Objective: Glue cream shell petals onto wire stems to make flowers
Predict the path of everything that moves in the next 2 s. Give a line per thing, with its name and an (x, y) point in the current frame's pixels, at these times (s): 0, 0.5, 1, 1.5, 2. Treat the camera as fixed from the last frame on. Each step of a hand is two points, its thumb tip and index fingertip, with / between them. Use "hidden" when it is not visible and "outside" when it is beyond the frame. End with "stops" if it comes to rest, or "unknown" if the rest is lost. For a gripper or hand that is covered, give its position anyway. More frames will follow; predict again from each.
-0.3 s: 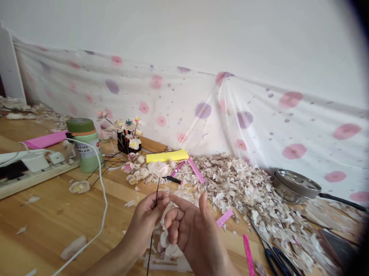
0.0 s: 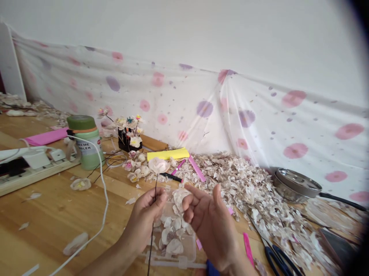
cream shell flower on wire stem: (158, 167) (170, 174) (167, 176) (162, 173) (170, 176)
left hand: (168, 191)/(165, 198) (176, 206)/(172, 212) (175, 210)/(177, 214) (172, 203)/(170, 209) (179, 215)/(180, 215)
right hand: (214, 179)/(185, 188) (175, 219)/(181, 185) (179, 211)/(176, 190) (180, 213)/(188, 183) (180, 217)/(195, 176)

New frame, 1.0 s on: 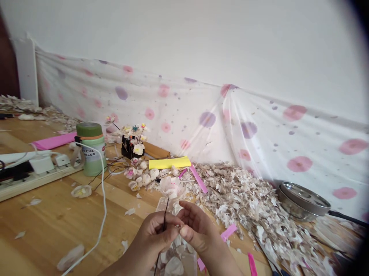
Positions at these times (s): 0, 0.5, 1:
left hand: (178, 226)/(179, 230) (175, 218)/(172, 224) (182, 232)/(182, 232)
right hand: (182, 227)/(179, 203) (183, 229)/(191, 196) (183, 234)/(198, 189)

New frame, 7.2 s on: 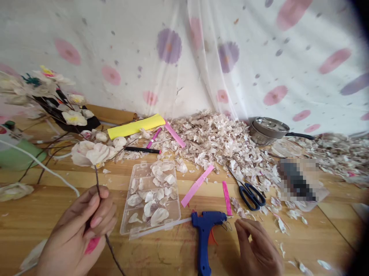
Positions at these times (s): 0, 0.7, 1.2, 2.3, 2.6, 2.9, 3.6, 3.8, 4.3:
left hand: (103, 198)/(103, 197) (104, 196)/(105, 197) (106, 195)/(106, 195) (109, 194)/(108, 196) (109, 194)/(109, 196) stops
right hand: (237, 225)/(237, 225) (248, 232)/(246, 249) (240, 230)/(236, 226) (235, 231)/(238, 240) (234, 230)/(241, 245) (235, 228)/(245, 245) (234, 228)/(242, 233) (237, 229)/(241, 232) (235, 227)/(236, 224)

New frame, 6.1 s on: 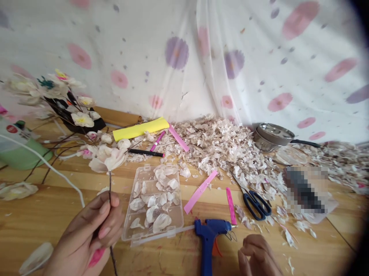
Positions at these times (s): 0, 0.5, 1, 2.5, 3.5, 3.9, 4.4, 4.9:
cream shell flower on wire stem: (108, 159) (108, 161) (110, 160) (113, 158) (108, 158) (107, 157) (102, 156) (122, 163)
small pink paper scrap: (97, 256) (91, 260) (80, 268) (88, 259) (84, 259) (82, 260) (78, 262) (90, 269)
cream shell petal: hidden hidden hidden hidden hidden hidden (142, 190) (140, 201)
left hand: (113, 202)/(113, 207) (111, 203)/(114, 207) (110, 201)/(118, 207) (113, 198)/(119, 203) (110, 197)/(117, 202) (109, 195)/(116, 201) (104, 197)/(112, 202) (115, 203)/(132, 206)

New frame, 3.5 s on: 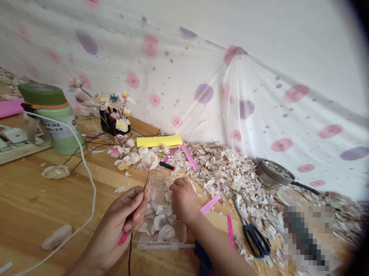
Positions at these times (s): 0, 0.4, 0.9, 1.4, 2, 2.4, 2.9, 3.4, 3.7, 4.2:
cream shell flower on wire stem: (150, 162) (150, 161) (148, 160) (160, 168) (183, 192) (191, 202) (197, 207) (173, 167) (188, 179) (212, 207)
small pink paper scrap: (124, 238) (123, 238) (122, 238) (129, 246) outside outside hidden hidden hidden hidden
cream shell petal: hidden hidden (153, 197) (163, 203) (175, 227) (193, 244) (201, 264) (210, 243) (216, 228) (229, 225)
left hand: (147, 193)/(149, 199) (146, 191)/(148, 198) (145, 191)/(146, 198) (154, 198)/(159, 206) (176, 230)/(169, 237) (188, 246)/(178, 252) (205, 264)/(192, 268) (176, 206)/(165, 207) (179, 211)/(175, 213) (206, 247)/(200, 252)
right hand: (176, 193)/(171, 196) (165, 199)/(165, 203) (157, 196)/(153, 198) (168, 200)/(167, 204) (180, 227)/(172, 237) (199, 245)/(193, 240) outside (221, 259)/(216, 270) (226, 236)/(218, 239) (232, 232)/(231, 243)

